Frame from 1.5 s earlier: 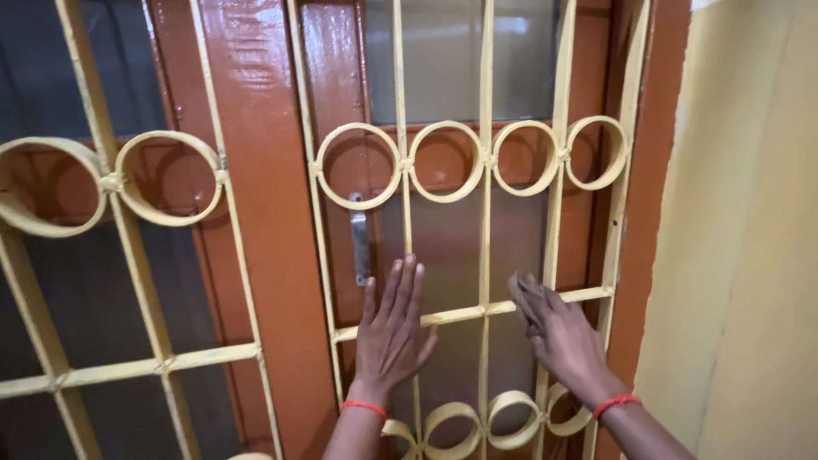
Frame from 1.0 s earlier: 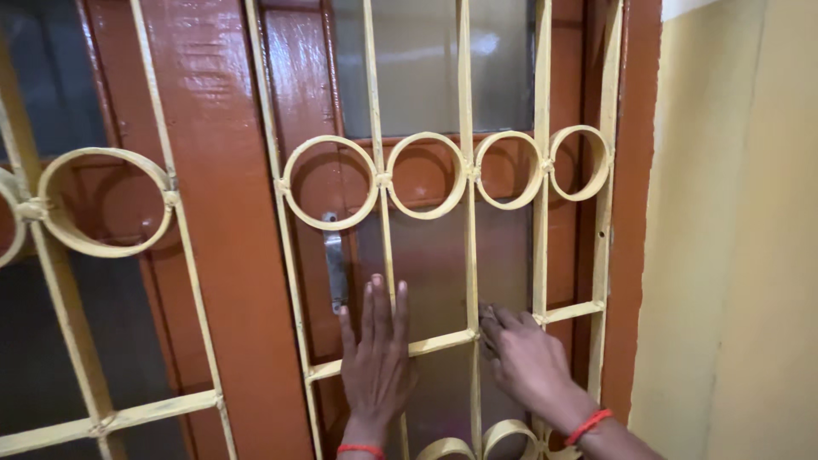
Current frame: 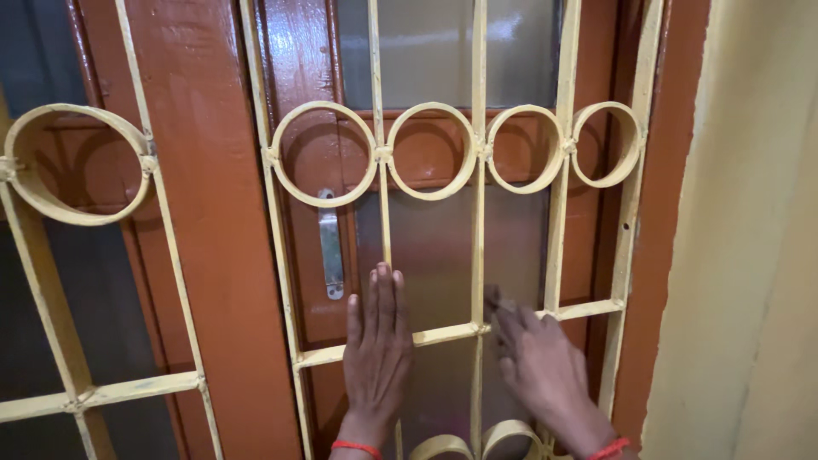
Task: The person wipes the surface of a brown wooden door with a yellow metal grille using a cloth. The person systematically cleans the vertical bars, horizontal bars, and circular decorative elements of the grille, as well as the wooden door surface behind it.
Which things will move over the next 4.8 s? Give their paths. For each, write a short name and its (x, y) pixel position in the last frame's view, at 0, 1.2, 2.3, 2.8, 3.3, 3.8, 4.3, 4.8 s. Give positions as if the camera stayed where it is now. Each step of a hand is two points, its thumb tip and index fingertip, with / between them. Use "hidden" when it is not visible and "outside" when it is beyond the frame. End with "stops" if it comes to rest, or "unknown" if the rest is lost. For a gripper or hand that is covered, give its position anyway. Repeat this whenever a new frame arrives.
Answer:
brown cleaning cloth: (493, 307) (510, 301) (566, 304) (603, 203) (607, 201) (607, 226) (633, 144) (595, 162)
left hand: (397, 324)/(394, 273) (389, 333)/(392, 274) (390, 335)/(393, 272) (388, 331)/(392, 276) (386, 328)/(392, 279) (388, 322)/(392, 282) (445, 322)/(423, 260) (517, 167)/(502, 99)
right hand: (517, 359)/(508, 305) (523, 345)/(509, 308) (574, 337)/(564, 295) (657, 233)/(625, 201) (668, 223)/(616, 194) (658, 242)/(608, 214) (624, 207)/(636, 151) (646, 189)/(608, 153)

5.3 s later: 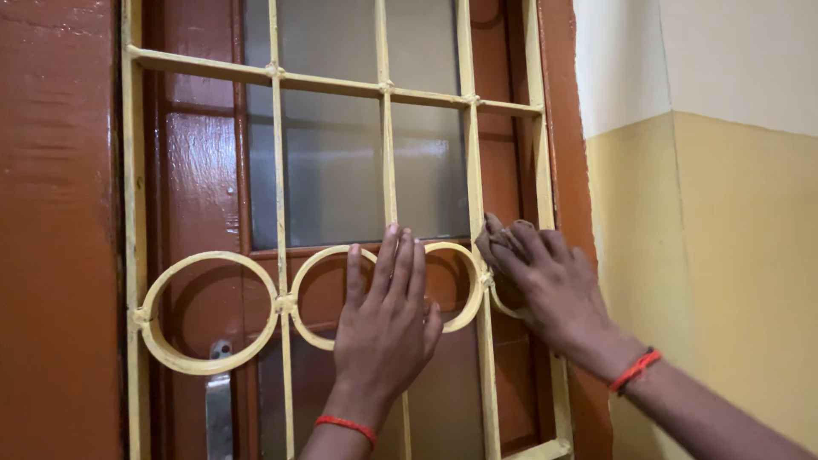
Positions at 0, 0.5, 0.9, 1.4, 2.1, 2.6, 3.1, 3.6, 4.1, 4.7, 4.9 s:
brown cleaning cloth: (492, 239) (520, 226) (498, 228) (454, 237) (409, 254) (408, 258) (443, 307) (417, 294) (384, 266) (355, 109) (353, 105)
left hand: (433, 304)/(412, 240) (440, 303)/(414, 240) (471, 319)/(413, 235) (454, 312)/(398, 227) (336, 307)/(309, 243) (330, 304)/(309, 243) (331, 309)/(310, 246) (329, 308)/(306, 244) (352, 313)/(307, 241) (301, 272)/(287, 204) (304, 269)/(282, 192)
right hand: (527, 292)/(490, 234) (528, 261)/(523, 229) (516, 253)/(506, 231) (474, 273)/(463, 244) (409, 281)/(407, 263) (429, 291)/(409, 256) (503, 333)/(455, 294) (427, 360)/(419, 302) (404, 318)/(406, 253) (372, 124)/(364, 93) (366, 115)/(358, 92)

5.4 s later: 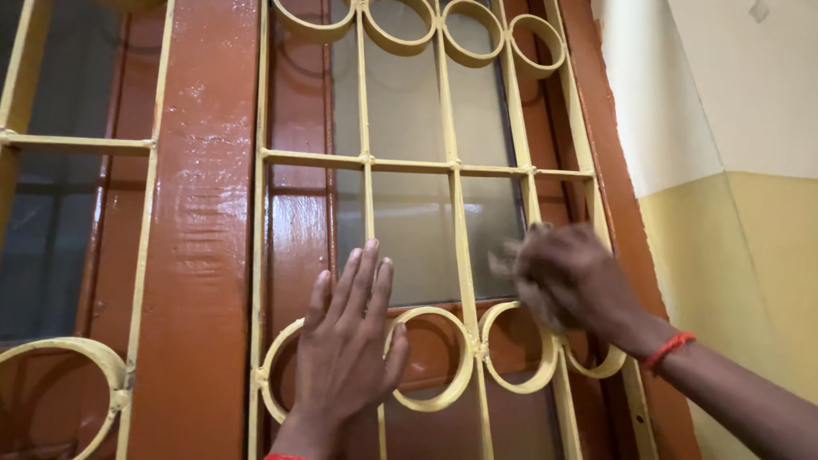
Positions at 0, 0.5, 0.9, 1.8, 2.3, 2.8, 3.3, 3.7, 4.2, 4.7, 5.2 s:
brown cleaning cloth: (518, 272) (513, 237) (532, 279) (354, 335) (354, 249) (376, 323) (390, 343) (400, 350) (419, 398) (371, 413) outside
left hand: (397, 327)/(379, 260) (396, 325)/(379, 276) (395, 323)/(378, 275) (347, 359)/(332, 287) (346, 348)/(335, 284) (350, 352)/(332, 292) (361, 355)/(334, 298) (374, 372)/(330, 292) (374, 420)/(323, 320) outside/(306, 372) outside/(284, 418)
right hand: (523, 273)/(524, 268) (522, 229)/(513, 216) (540, 307)/(529, 288) (342, 291)/(333, 265) (336, 184)/(337, 177) (386, 326)/(387, 302) (413, 335)/(402, 307) (434, 361)/(417, 303) (455, 411)/(432, 371) (408, 413)/(387, 361) outside

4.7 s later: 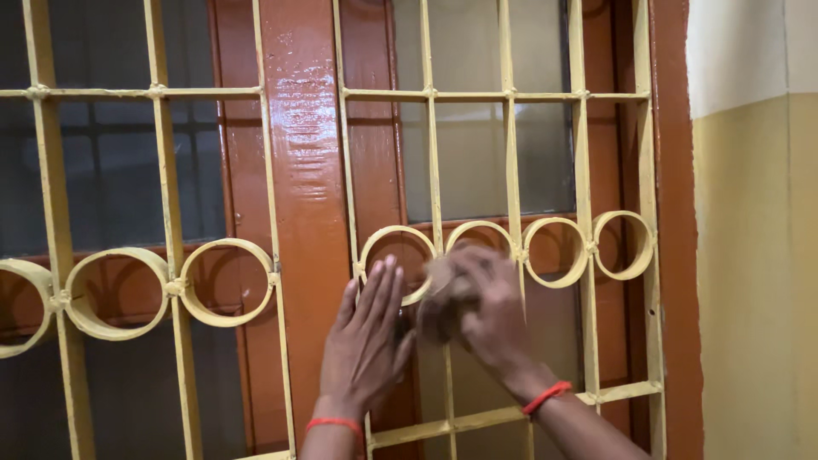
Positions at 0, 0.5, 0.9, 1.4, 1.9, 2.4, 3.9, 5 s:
brown cleaning cloth: (442, 296) (438, 397) (430, 361) (456, 417) (464, 429) (465, 435) (399, 449) (366, 389)
left hand: (416, 332)/(395, 268) (384, 350)/(383, 297) (382, 348)/(375, 293) (382, 349)/(375, 293) (397, 436)/(371, 390) (400, 450)/(367, 396) outside/(370, 408) (206, 362)/(202, 306)
right hand: (468, 298)/(454, 262) (449, 397)/(435, 381) (438, 377)/(431, 346) (478, 421)/(465, 385) (486, 457)/(473, 402) outside/(477, 416) outside/(406, 424) (375, 399)/(375, 351)

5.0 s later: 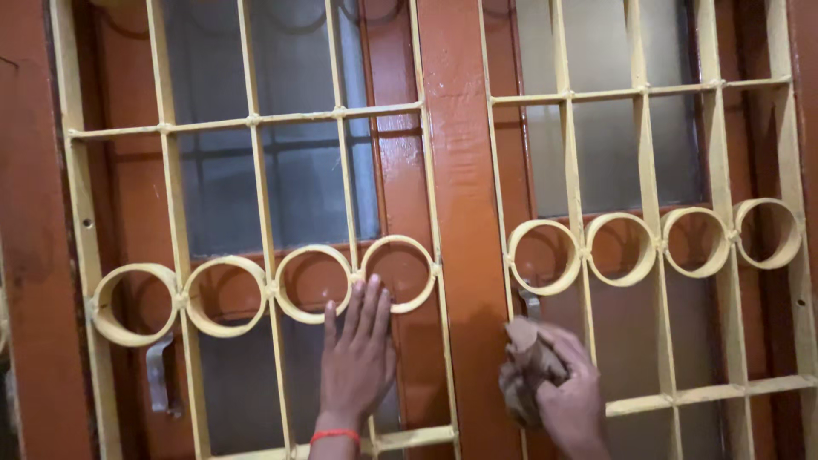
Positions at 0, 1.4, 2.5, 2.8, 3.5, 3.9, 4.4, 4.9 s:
brown cleaning cloth: (525, 367) (453, 301) (436, 176) (432, 163) (426, 164) (418, 260) (418, 211) (439, 171)
left hand: (387, 340)/(383, 290) (382, 357)/(383, 299) (382, 279)/(371, 232) (377, 285)/(370, 231) (376, 282)/(366, 228) (376, 282)/(364, 229) (375, 281)/(371, 230) (384, 274)/(368, 228)
right hand: (536, 376)/(530, 332) (466, 320)/(435, 301) (447, 187)/(448, 163) (435, 181)/(431, 159) (428, 174)/(423, 159) (423, 279)/(418, 255) (417, 227)/(411, 207) (450, 185)/(437, 163)

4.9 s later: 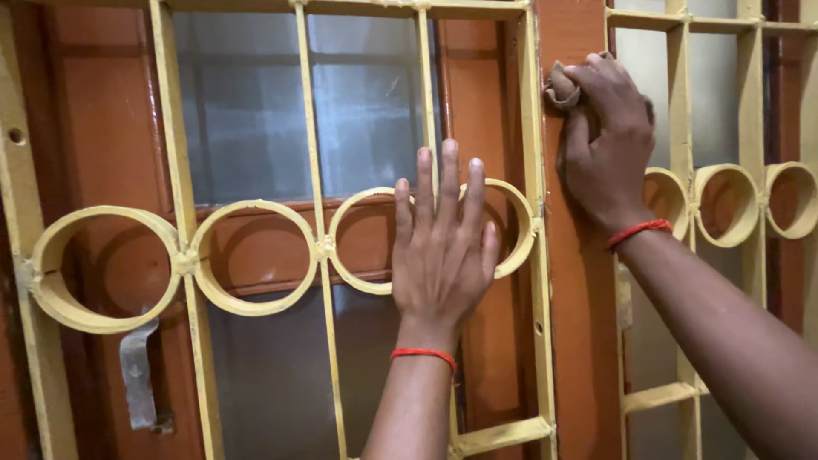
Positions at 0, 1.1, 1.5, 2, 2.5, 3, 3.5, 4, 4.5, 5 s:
brown cleaning cloth: (567, 89) (576, 140) (582, 185) (575, 325) (578, 290) (585, 293) (575, 385) (612, 389) (567, 392) (547, 377)
left hand: (488, 225)/(474, 160) (501, 282)/(466, 219) (482, 286)/(466, 221) (472, 291)/(463, 227) (466, 287)/(460, 231) (473, 317)/(466, 253) (475, 416)/(467, 347) (477, 418)/(463, 343) (481, 417)/(467, 348) (482, 418)/(479, 359)
right hand: (578, 109)/(567, 77) (558, 171)/(543, 134) (561, 232)/(544, 197) (578, 365)/(544, 347) (576, 325)/(551, 292) (569, 333)/(568, 290) (579, 421)/(554, 387) (597, 429)/(626, 370) (540, 429)/(567, 373) (550, 416)/(528, 390)

